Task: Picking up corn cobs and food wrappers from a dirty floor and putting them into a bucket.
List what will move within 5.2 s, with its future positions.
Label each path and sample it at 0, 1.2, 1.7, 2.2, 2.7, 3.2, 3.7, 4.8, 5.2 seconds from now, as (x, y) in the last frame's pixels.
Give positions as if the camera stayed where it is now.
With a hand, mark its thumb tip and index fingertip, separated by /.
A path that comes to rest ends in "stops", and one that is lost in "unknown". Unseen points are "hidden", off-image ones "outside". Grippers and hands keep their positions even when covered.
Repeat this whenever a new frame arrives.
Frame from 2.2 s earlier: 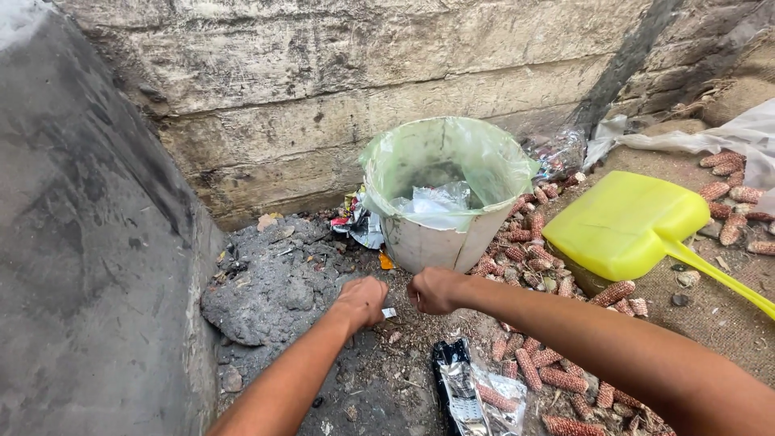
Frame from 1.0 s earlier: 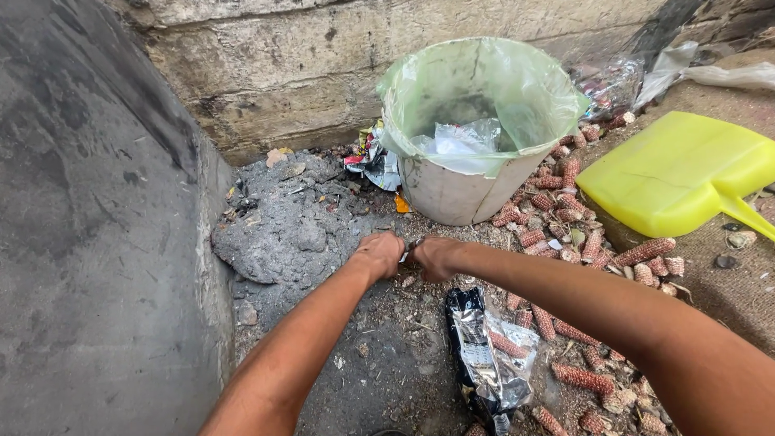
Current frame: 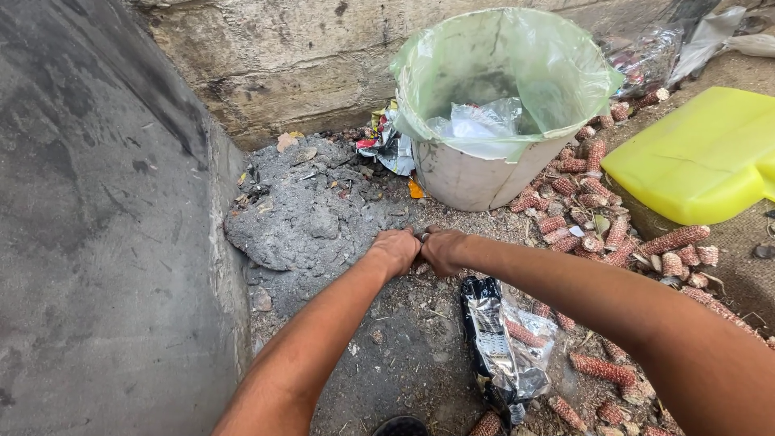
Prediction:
small blue candy wrapper: hidden (442, 230) (478, 222) (516, 160) (511, 121) hidden hidden hidden hidden
left hand: (406, 259)/(411, 251) (431, 229)/(428, 227) (467, 222)/(467, 222) (502, 162)/(497, 158) (489, 142)/(490, 129) (489, 144)/(489, 131) (504, 150)/(501, 125) (570, 138)/(565, 108) (530, 124)/(528, 96)
right hand: (436, 264)/(412, 267) (471, 225)/(457, 224) (504, 221)/(492, 211) (547, 159)/(539, 151) (540, 122)/(540, 113) (537, 113)/(537, 105) (562, 114)/(563, 105) (718, 136)/(718, 131) (692, 144)/(689, 141)

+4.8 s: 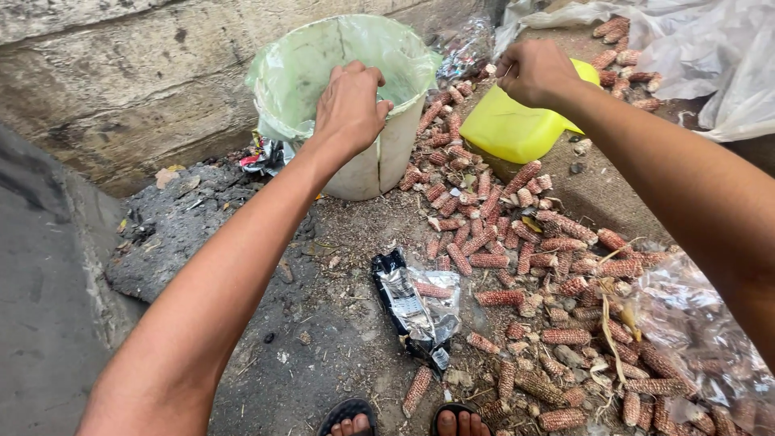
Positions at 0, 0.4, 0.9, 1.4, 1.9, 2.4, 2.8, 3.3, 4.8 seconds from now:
crumpled silver, white and red foil wrapper: (266, 156) (266, 156) (266, 156) (266, 156) (266, 156) (266, 156) (266, 156) (252, 138) (237, 152)
left hand: (387, 107)/(378, 83) (355, 103)/(346, 79) (230, 86)/(211, 71) (206, 131)/(189, 119) (220, 160)/(221, 159) (230, 167)/(233, 159) (235, 180)/(238, 170) (245, 171)/(250, 159) (232, 184)/(230, 178)
right hand: (505, 82)/(505, 78) (490, 92)/(489, 90) (343, 76)/(342, 72) (222, 95)/(221, 94) (232, 152)/(236, 157) (252, 178)/(257, 180) (266, 183)/(270, 182) (272, 188)/(273, 186) (277, 194)/(279, 194)

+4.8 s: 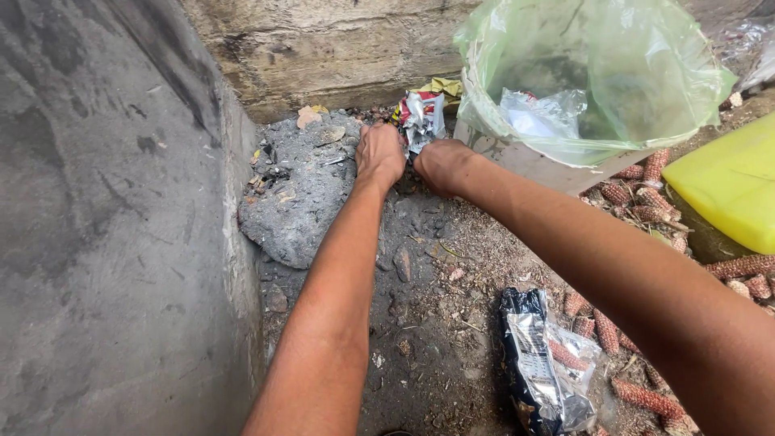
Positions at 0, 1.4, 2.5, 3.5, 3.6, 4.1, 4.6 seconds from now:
crumpled silver, white and red foil wrapper: (420, 121) (405, 125) (485, 229) (674, 165) (694, 127) (677, 61) (629, 92)
left hand: (398, 153)/(398, 145) (364, 134)/(360, 145) (446, 230)/(427, 240) (547, 175)/(530, 177) (575, 138)/(555, 144) (563, 74)/(546, 96) (533, 83)/(525, 98)
right hand: (436, 180)/(437, 180) (435, 185)/(443, 182) (522, 241)/(530, 243) outside/(742, 195) outside/(766, 159) (736, 68)/(737, 59) (658, 74)/(707, 39)

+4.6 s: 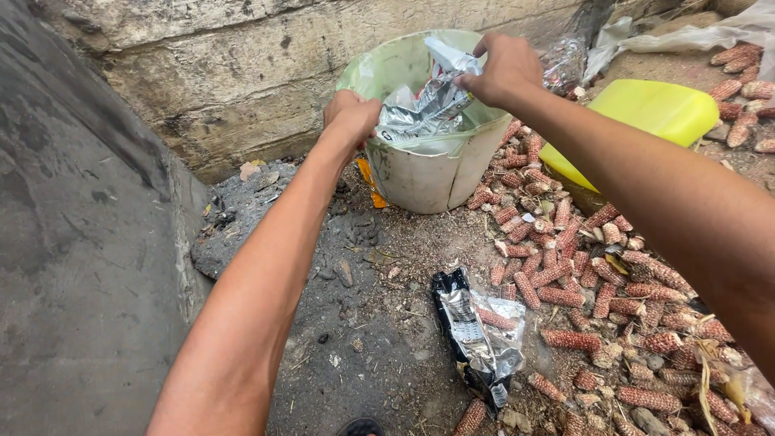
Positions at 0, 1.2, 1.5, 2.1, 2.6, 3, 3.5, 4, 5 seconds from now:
crumpled silver, white and red foil wrapper: (430, 99) (423, 131) stops
orange snack wrapper: (372, 185) (372, 185) (372, 185) (372, 185) (372, 185) (372, 185) (352, 179) (353, 177) (369, 226)
left hand: (374, 108)/(372, 119) (340, 133)/(341, 140) (358, 121)/(355, 118) (326, 153)/(318, 138) (333, 178)/(326, 167) (338, 188)/(331, 181) (342, 192)/(337, 193) (340, 196)/(338, 197) (347, 216)/(349, 196)
right hand: (456, 83)/(480, 55) (438, 120)/(456, 110) (412, 125)/(429, 117) (356, 185)/(368, 178) (370, 215)/(388, 212) (367, 236)/(372, 218) (358, 223)/(367, 219) (368, 217)/(374, 217) (374, 230)/(371, 226)

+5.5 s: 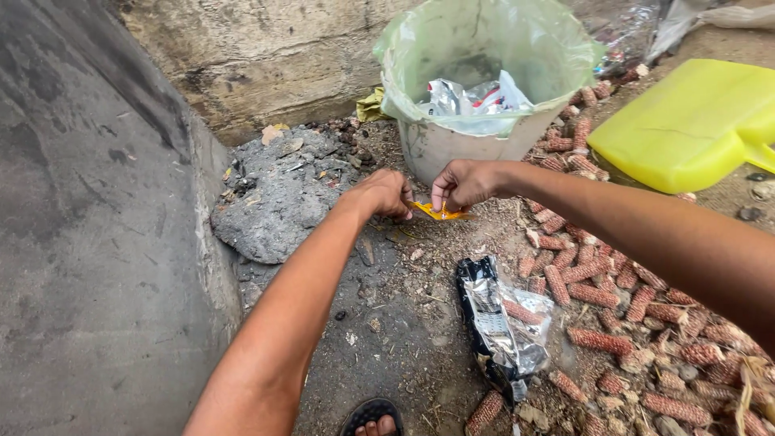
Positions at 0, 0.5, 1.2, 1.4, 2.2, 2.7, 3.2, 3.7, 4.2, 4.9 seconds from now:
orange snack wrapper: (437, 212) (467, 217) (507, 209) (530, 190) (518, 63) (482, 56) (478, 28) (474, 92) stops
left hand: (408, 220)/(405, 206) (438, 218)/(425, 211) (459, 217)/(473, 197) (483, 202)/(494, 189) (461, 81)/(454, 74) (433, 68)/(423, 66) (429, 55)/(407, 44) (430, 60)/(429, 46) (480, 76)/(477, 50) (501, 202)/(506, 160)
right hand: (451, 212)/(440, 212) (500, 234)/(486, 220) (534, 204)/(530, 215) (560, 181)/(552, 195) (567, 57)/(572, 69) (529, 52)/(535, 56) (518, 30)/(520, 34) (504, 33)/(511, 23) (515, 70)/(516, 65) (508, 188)/(513, 183)

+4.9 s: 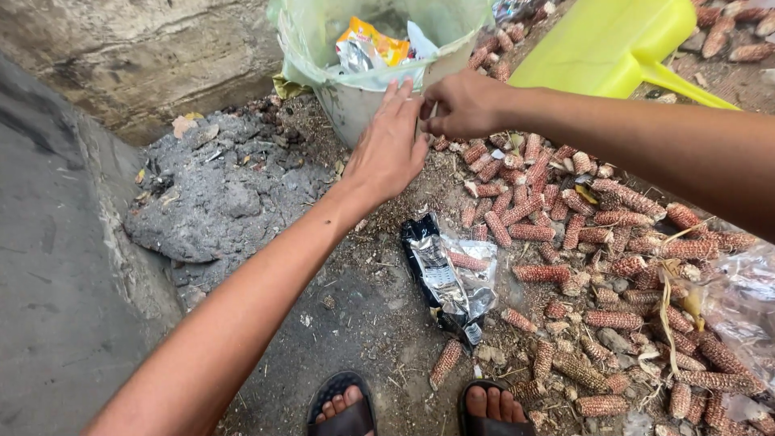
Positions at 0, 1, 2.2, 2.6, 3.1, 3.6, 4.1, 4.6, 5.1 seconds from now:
black snack bag with silver lining: (449, 276) (449, 276) (442, 286) (447, 285) (438, 253) (439, 241) (457, 224) (422, 197) (414, 170)
left hand: (419, 138)/(417, 94) (419, 255)/(418, 233) (390, 277)/(405, 273) (407, 262)/(409, 260) (414, 224)/(408, 231) (411, 212)/(403, 204) (444, 221)/(430, 192) (406, 174)/(398, 169) (388, 144)/(391, 132)
right hand: (428, 125)/(433, 121) (431, 253)/(444, 252) (433, 292)/(429, 294) (442, 290)/(433, 265) (472, 231)/(453, 228) (464, 187)/(455, 190) (472, 170)/(461, 171) (463, 136)/(444, 135) (485, 170)/(449, 95)

